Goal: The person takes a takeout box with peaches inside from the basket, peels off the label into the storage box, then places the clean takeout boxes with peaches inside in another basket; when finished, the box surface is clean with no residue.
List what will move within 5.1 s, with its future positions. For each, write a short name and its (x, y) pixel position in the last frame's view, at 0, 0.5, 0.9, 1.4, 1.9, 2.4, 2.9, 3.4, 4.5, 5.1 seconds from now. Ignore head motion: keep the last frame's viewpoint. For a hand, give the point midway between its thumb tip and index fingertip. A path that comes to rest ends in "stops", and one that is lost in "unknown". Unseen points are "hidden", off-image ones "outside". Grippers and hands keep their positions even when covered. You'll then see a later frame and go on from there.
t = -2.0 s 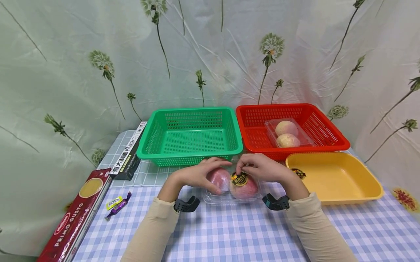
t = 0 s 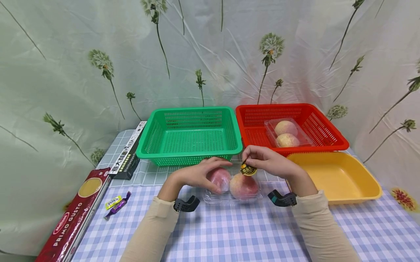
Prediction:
clear plastic box with two peaches: (232, 186) (232, 186) (232, 186) (232, 186) (232, 186) (232, 186) (232, 184) (232, 183) (242, 191) (247, 178)
black and yellow sticker label: (248, 169) (279, 156) (296, 154) (310, 163) (313, 169) stops
left hand: (225, 180) (224, 180) (225, 180) (225, 180) (225, 180) (225, 180) (219, 177) (214, 172) (229, 172) (230, 159)
right hand: (243, 165) (274, 153) (294, 152) (308, 161) (313, 167) (314, 165) (312, 160) (325, 128) (331, 136) (328, 139)

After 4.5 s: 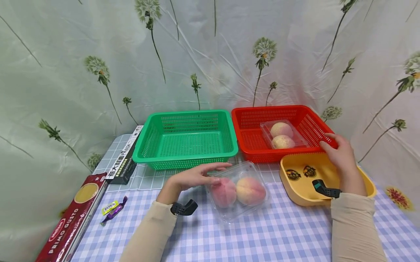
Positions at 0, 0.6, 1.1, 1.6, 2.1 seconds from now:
clear plastic box with two peaches: (238, 193) (243, 180) (248, 144) (253, 127) hidden
left hand: (225, 175) (225, 161) (226, 132) (239, 117) unknown

